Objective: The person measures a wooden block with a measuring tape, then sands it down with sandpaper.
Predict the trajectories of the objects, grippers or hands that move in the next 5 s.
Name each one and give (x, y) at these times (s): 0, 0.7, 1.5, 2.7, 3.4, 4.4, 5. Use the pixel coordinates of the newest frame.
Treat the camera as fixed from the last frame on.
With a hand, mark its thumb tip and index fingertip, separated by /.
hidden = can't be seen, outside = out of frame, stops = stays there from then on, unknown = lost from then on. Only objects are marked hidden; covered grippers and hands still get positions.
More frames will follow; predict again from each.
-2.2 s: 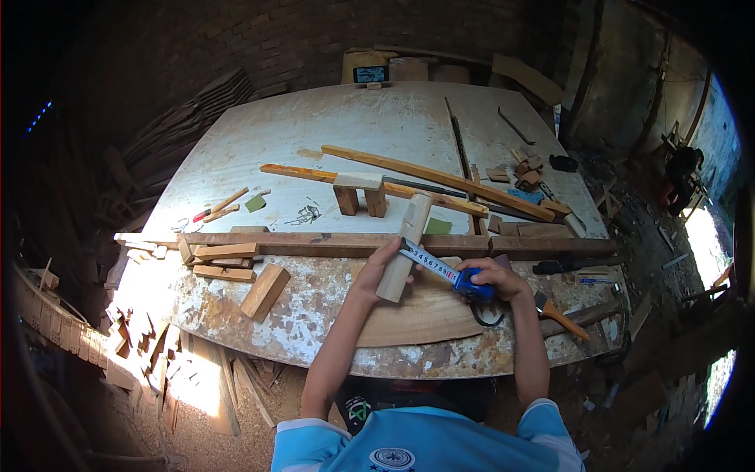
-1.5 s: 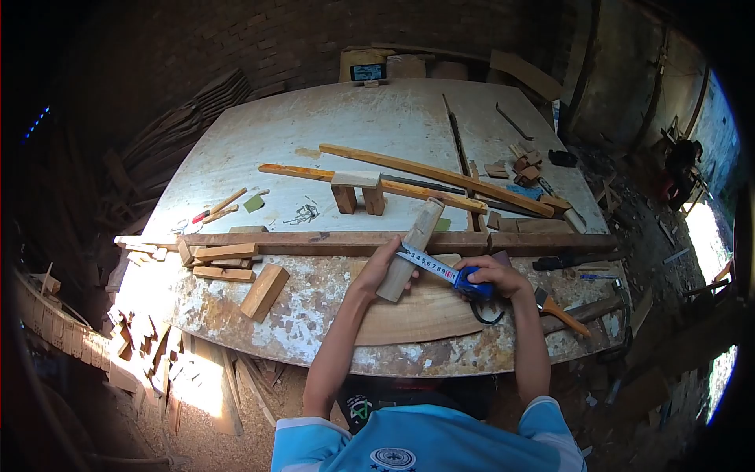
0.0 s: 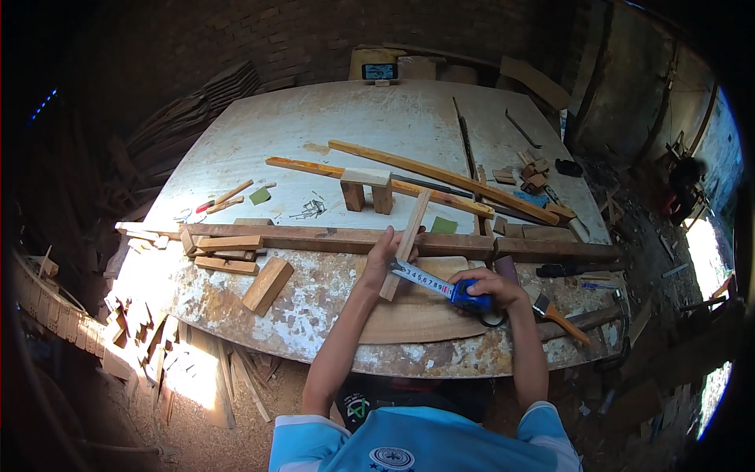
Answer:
blue tape measure: (471, 295) (478, 298) (468, 291) (425, 304) stops
thin pale wooden strip: (405, 244) (406, 247) (390, 238) (264, 197) (258, 212) stops
left hand: (393, 226)/(425, 231) (410, 243)/(428, 236) (396, 230)/(407, 221) (260, 205)/(264, 189) (246, 211)/(249, 204) (240, 266)/(220, 247) (252, 249)/(218, 240)
right hand: (468, 292)/(449, 289) (478, 287)/(455, 290) (479, 290)/(465, 261) (413, 318)/(412, 292) stops

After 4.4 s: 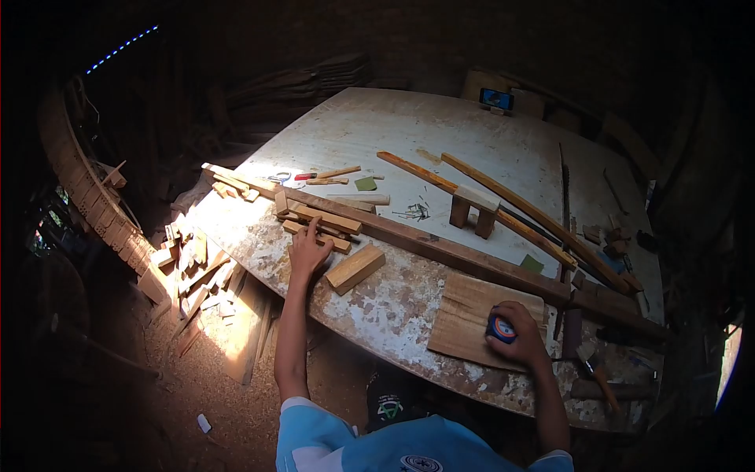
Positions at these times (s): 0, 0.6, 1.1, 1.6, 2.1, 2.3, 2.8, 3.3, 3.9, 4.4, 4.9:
blue tape measure: (503, 328) (502, 329) (502, 328) (502, 329) (390, 305) (393, 301) stops
grey-brown wooden block: (353, 206) (353, 206) (359, 209) (380, 199) (369, 264) (366, 296) (446, 337) (477, 337) (476, 333) (479, 343) (474, 340)
left hand: (333, 243)/(318, 218) (352, 231)/(320, 211) (379, 214)/(353, 198) (339, 185)/(386, 188) (339, 240)/(374, 241) (328, 249)/(382, 264) (425, 286)/(470, 302) (461, 296)/(498, 298) (476, 300)/(485, 302) (390, 390)/(392, 384) (350, 426)/(346, 427)
right hand: (491, 341)/(497, 313) (491, 341)/(498, 314) (491, 341)/(497, 314) (491, 343)/(500, 310) (392, 325)/(386, 295) (393, 318)/(392, 291) (478, 332)/(479, 314) (489, 334)/(489, 327) (506, 327)/(506, 305) (491, 343)/(496, 316) (493, 343)/(494, 316)

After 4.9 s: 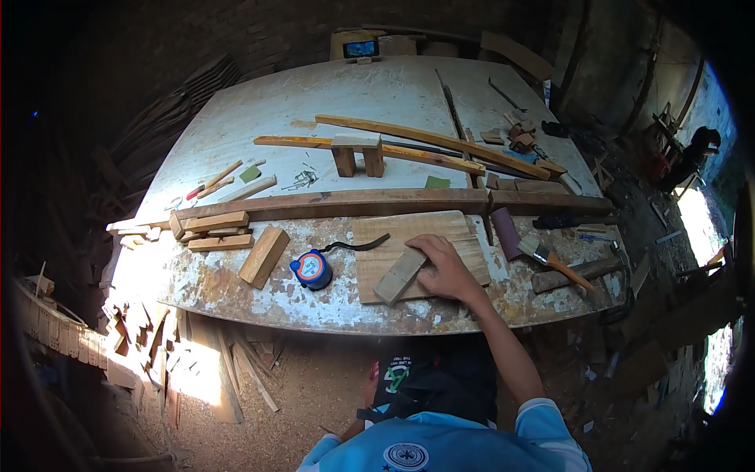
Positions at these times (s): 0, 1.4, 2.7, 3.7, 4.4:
grey-brown wooden block: (400, 275) (410, 273) (415, 271) (434, 251) (444, 240)
maroon sandpaper: (506, 232) (495, 217) (371, 255) (429, 226) (433, 228)
left hand: (344, 413)/(342, 416) (407, 332)/(409, 324) (384, 271)/(377, 239) (425, 240)/(439, 204) (426, 238)/(440, 222)
right hand: (424, 271)/(413, 244) (498, 224)/(500, 201) (428, 282)/(420, 247) (437, 232)/(441, 226) (452, 215)/(457, 210)

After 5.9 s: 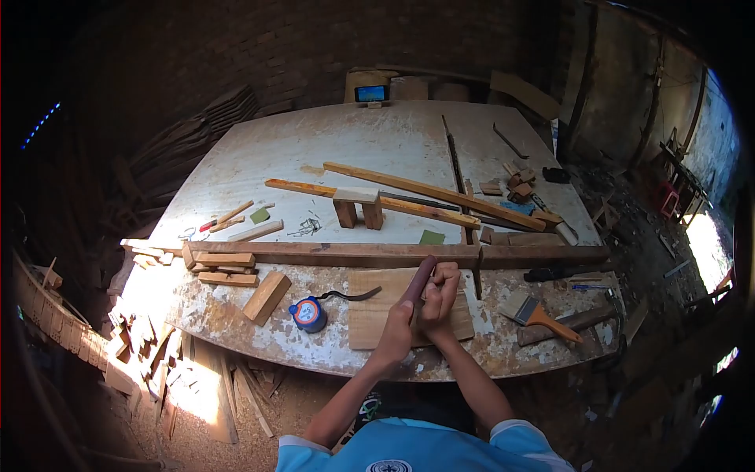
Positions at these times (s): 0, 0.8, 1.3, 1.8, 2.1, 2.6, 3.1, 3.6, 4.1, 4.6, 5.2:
grey-brown wooden block: (425, 307) (419, 286) (420, 289) (424, 274) (407, 277) (403, 282) (405, 282) (407, 283) (396, 296) (372, 311) (384, 310)
maroon sandpaper: (418, 283) (403, 282) (395, 286) (435, 243) (445, 246) (433, 254) (422, 270) (425, 294) (418, 292) (392, 305) (402, 288)
left hand: (413, 298)/(428, 264) (418, 294)/(414, 274) (422, 292)/(397, 261) (438, 285)/(417, 261) (427, 285)/(411, 258) (421, 287)/(410, 272) (430, 284)/(415, 271) (423, 279)/(402, 275) (379, 277)/(396, 277) (357, 297)/(365, 293) (361, 295)/(366, 292)
right hand: (430, 286)/(436, 280) (427, 271)/(425, 264) (423, 264)/(422, 259) (443, 257)/(452, 258) (446, 264)/(446, 256) (434, 283)/(432, 253) (407, 304)/(411, 264) (424, 318)/(427, 302) (421, 319)/(417, 282) (389, 342)/(380, 287) (405, 315)/(389, 271)

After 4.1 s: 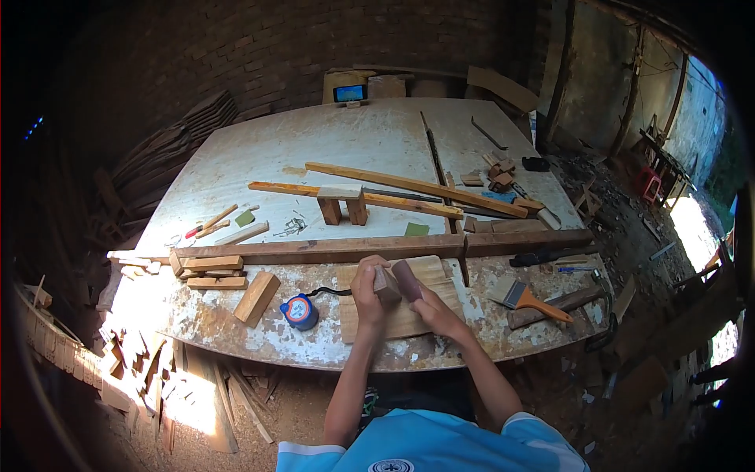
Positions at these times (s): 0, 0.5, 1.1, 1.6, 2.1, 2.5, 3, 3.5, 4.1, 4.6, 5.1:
grey-brown wooden block: (386, 286) (363, 302) (374, 301) (368, 295) (369, 303) (382, 301) (380, 286) (376, 287) (371, 299) (376, 297) (380, 289)
maroon sandpaper: (407, 281) (383, 294) (391, 279) (395, 285) (391, 288) (408, 282) (401, 277) (397, 273) (382, 282) (391, 281) (400, 269)
left hand: (368, 267)/(385, 267) (348, 289)/(355, 285) (351, 287)/(355, 284) (383, 305)/(362, 290) (381, 315)/(360, 294) (386, 317)/(371, 291) (387, 296)/(373, 271) (379, 299)/(369, 287) (377, 303)/(373, 283) stops
right hand: (412, 307)/(405, 272) (382, 331)/(370, 278) (395, 305)/(377, 262) (402, 312)/(379, 272) (401, 320)/(378, 278) (414, 311)/(398, 270) (399, 305)/(392, 264) (397, 306)/(378, 267) (395, 315)/(370, 281) (405, 303)/(387, 273) (413, 295)/(399, 276)

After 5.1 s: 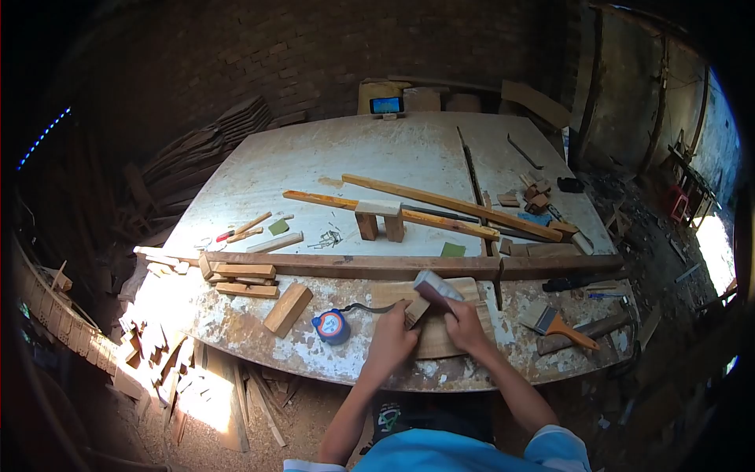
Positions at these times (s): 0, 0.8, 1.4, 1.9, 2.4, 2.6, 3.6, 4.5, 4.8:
grey-brown wooden block: (416, 310) (425, 304) (428, 293) (428, 308) (420, 299) (407, 297) (404, 299) hidden hidden
maroon sandpaper: (436, 291) (456, 292) (459, 292) (446, 296) (438, 282) (427, 280) (426, 273) (420, 269) (419, 272)
left hand: (417, 326)/(411, 304) (425, 316)/(422, 295) (417, 280)/(418, 271) (421, 299)/(424, 294) (405, 297)/(407, 295) (387, 292)/(395, 290) (386, 291)/(394, 290) (397, 290)/(399, 290) (391, 291)/(402, 289)
right hand: (448, 318)/(436, 298) (451, 314)/(443, 281) (456, 317)/(443, 283) (443, 313)/(439, 294) (433, 312)/(429, 294) (426, 316)/(417, 288) (410, 313)/(408, 279) (411, 315)/(402, 274) (410, 318)/(400, 278)

